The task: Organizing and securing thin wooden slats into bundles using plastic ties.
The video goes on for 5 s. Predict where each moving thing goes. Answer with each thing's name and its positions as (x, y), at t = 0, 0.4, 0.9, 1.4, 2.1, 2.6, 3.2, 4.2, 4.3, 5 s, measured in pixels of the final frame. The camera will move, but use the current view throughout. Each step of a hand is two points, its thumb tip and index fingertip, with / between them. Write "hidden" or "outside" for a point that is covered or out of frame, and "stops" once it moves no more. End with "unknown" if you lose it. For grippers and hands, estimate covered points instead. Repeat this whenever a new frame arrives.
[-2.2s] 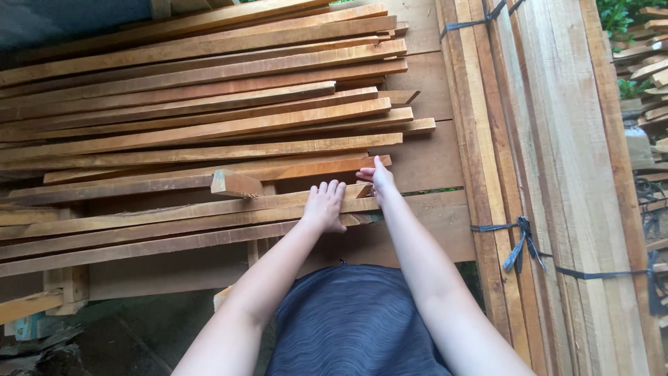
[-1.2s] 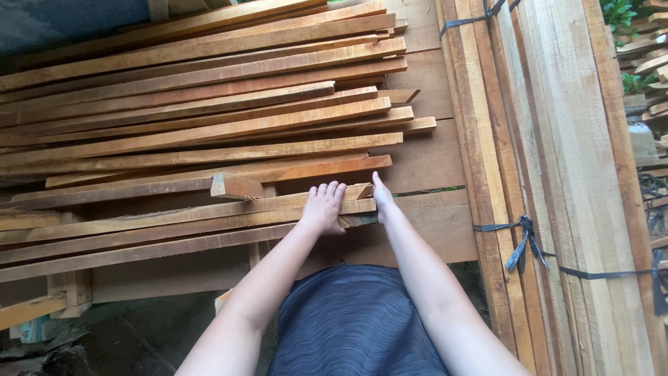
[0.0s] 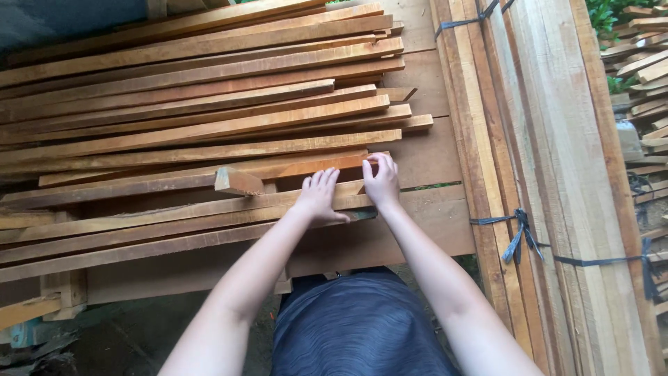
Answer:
bundle of wooden slats: (136, 236) (117, 242) (114, 245) (123, 243) (114, 246) (130, 243) (127, 236) (127, 232) (130, 233) (49, 250)
left hand: (349, 222)/(338, 171) (266, 231)/(267, 207) (214, 259)/(196, 212) (212, 259)/(201, 215) (139, 265)/(123, 225) (135, 265)/(120, 220) (135, 261)/(116, 229) (106, 244)/(134, 241) (107, 242)/(135, 244) (35, 315)/(50, 306)
right hand: (364, 165)/(368, 161) (270, 226)/(278, 194) (259, 238)/(271, 190) (261, 243)/(272, 195) (127, 267)/(141, 226) (147, 266)/(134, 222) (145, 258)/(131, 213) (138, 222)/(169, 218) (144, 220)/(172, 215) (4, 271)/outside

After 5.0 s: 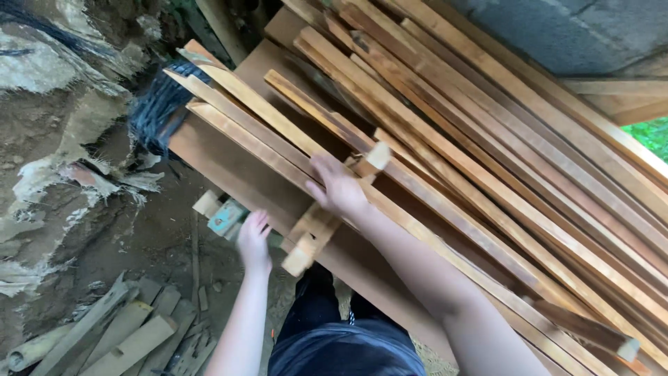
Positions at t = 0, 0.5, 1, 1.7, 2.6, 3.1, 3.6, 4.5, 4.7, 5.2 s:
bundle of wooden slats: (367, 216) (349, 204) (348, 202) (349, 196) (340, 198) (343, 200) (344, 188) (390, 240) (393, 238) (396, 239)
left hand: (252, 216)/(258, 210) (301, 154)/(299, 179) (268, 146)/(280, 156) (257, 135)/(267, 145) (220, 121)/(229, 129) (227, 128)/(230, 140) (221, 137)/(233, 142) (368, 213)/(359, 226) (371, 210)/(363, 223) (382, 221)/(373, 231)
right hand: (308, 186)/(313, 163) (284, 150)/(311, 161) (290, 150)/(310, 157) (288, 148)/(308, 154) (251, 120)/(258, 121) (254, 128)/(266, 127) (253, 130)/(261, 109) (388, 245)/(397, 235) (388, 244)/(396, 233) (402, 241)/(407, 240)

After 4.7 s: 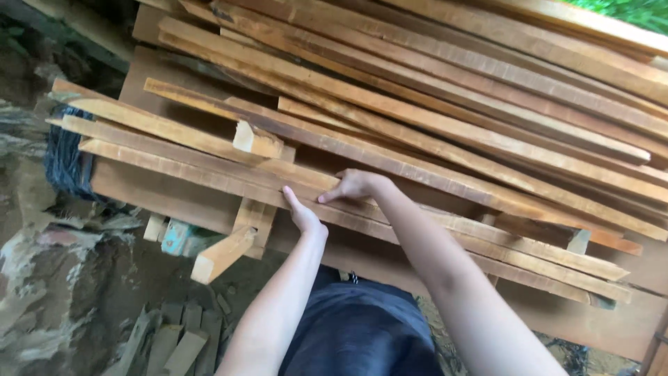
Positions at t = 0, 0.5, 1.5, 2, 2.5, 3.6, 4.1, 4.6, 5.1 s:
bundle of wooden slats: (322, 196) (320, 197) (326, 199) (322, 197) (350, 206) (365, 224) (361, 218) stops
wooden slat with dark stain: (381, 159) (381, 159) (381, 159) (381, 159) (381, 159) (403, 155) (397, 153) stops
left hand: (284, 181)/(294, 192) (295, 188)/(304, 197) (290, 188)/(298, 199) (301, 180)/(306, 200) (333, 194)/(324, 221) (382, 142)/(376, 136) (352, 239)/(372, 193) (346, 239)/(371, 198) (352, 242)/(373, 195)
right hand: (323, 203)/(337, 187) (331, 196)/(346, 191) (339, 188)/(353, 186) (335, 193)/(357, 189) (386, 187)/(394, 185) (415, 178)/(421, 173) (379, 233)/(399, 218) (387, 257)/(399, 210) (384, 257)/(398, 209)

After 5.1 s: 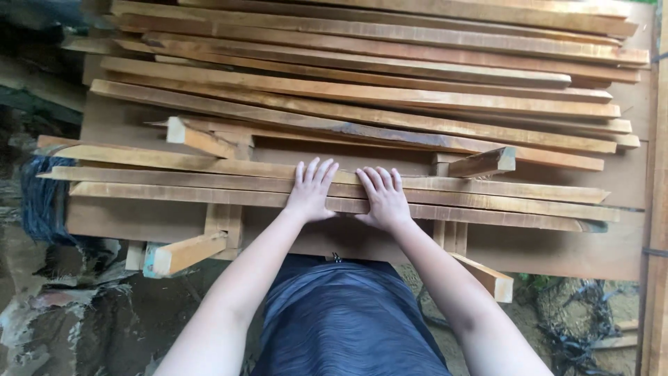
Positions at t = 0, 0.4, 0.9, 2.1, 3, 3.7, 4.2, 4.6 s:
bundle of wooden slats: (324, 189) (326, 193) (324, 191) (252, 179) (241, 174) (262, 166) stops
dark plastic tie strip: hidden hidden hidden hidden hidden hidden (71, 206) (119, 143)
left hand: (328, 214)/(335, 163) (315, 208)/(314, 164) (256, 195)/(247, 160) (115, 179)/(157, 184) (160, 196)/(168, 203) (66, 215)/(64, 215) (90, 230)/(90, 231) (94, 218)/(100, 221)
right hand: (359, 219)/(359, 169) (332, 216)/(343, 171) (282, 207)/(297, 169) (141, 180)/(185, 164) (106, 162)/(115, 153) (88, 208)/(94, 204) (51, 181)/(57, 186) (113, 146)/(118, 145)

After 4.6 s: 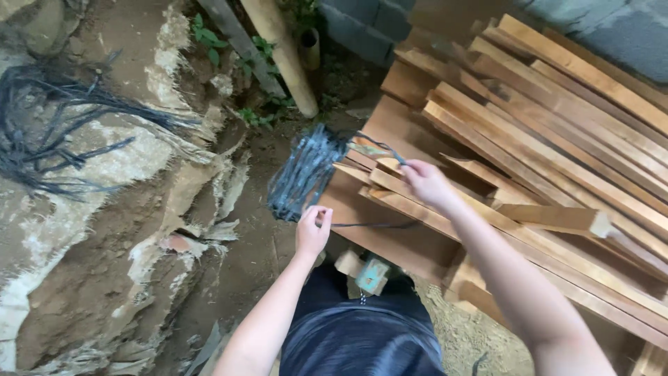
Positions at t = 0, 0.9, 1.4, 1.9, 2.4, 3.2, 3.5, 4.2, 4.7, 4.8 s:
bundle of wooden slats: (538, 256) (538, 256) (520, 262) (517, 259) (523, 277) (514, 271) stops
dark plastic tie strip: (405, 167) (461, 239) (460, 244) (448, 248) (452, 261) (483, 256) (475, 224) (455, 223) stops
left hand: (331, 211)/(328, 214) (394, 233)/(389, 233) (385, 218)/(395, 211) (419, 251)/(427, 260) (444, 275)/(453, 279) (479, 253)/(488, 261) (466, 222)/(479, 231) (494, 208)/(489, 204) (509, 181)/(481, 191) (505, 193)/(472, 199)
right hand: (403, 168)/(398, 166) (432, 179)/(438, 192) (428, 184)/(430, 196) (430, 184)/(429, 191) (455, 215)/(451, 201) (507, 249)/(495, 249) (557, 189)/(544, 172) (448, 215)/(445, 213) (458, 211)/(454, 219) (462, 208)/(458, 219)

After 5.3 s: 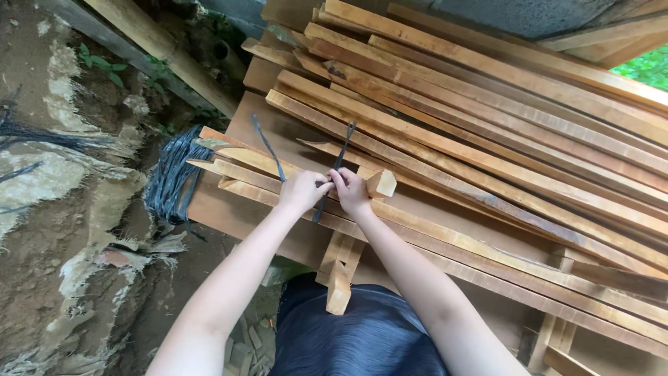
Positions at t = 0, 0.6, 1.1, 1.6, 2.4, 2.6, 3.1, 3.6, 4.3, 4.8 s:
dark plastic tie strip: (324, 192) (325, 195) (326, 195) (325, 193) (329, 195) (331, 198) (330, 182) (342, 174) (337, 181) (336, 190)
left hand: (329, 187)/(327, 186) (328, 190)/(328, 192) (329, 183)/(326, 187) (337, 197)/(332, 192) (327, 208)/(325, 221) (321, 216)/(322, 231) (322, 188)/(322, 198) (343, 165)/(337, 176) (332, 187)/(332, 197) (327, 193)/(333, 203)
right hand: (333, 172)/(329, 178) (335, 190)/(331, 194) (334, 179)/(327, 174) (339, 182)/(325, 175) (341, 159)/(339, 165) (342, 165)/(347, 171) (338, 165)/(334, 171) (345, 151)/(340, 157) (341, 151)/(340, 160) (340, 168)/(346, 171)

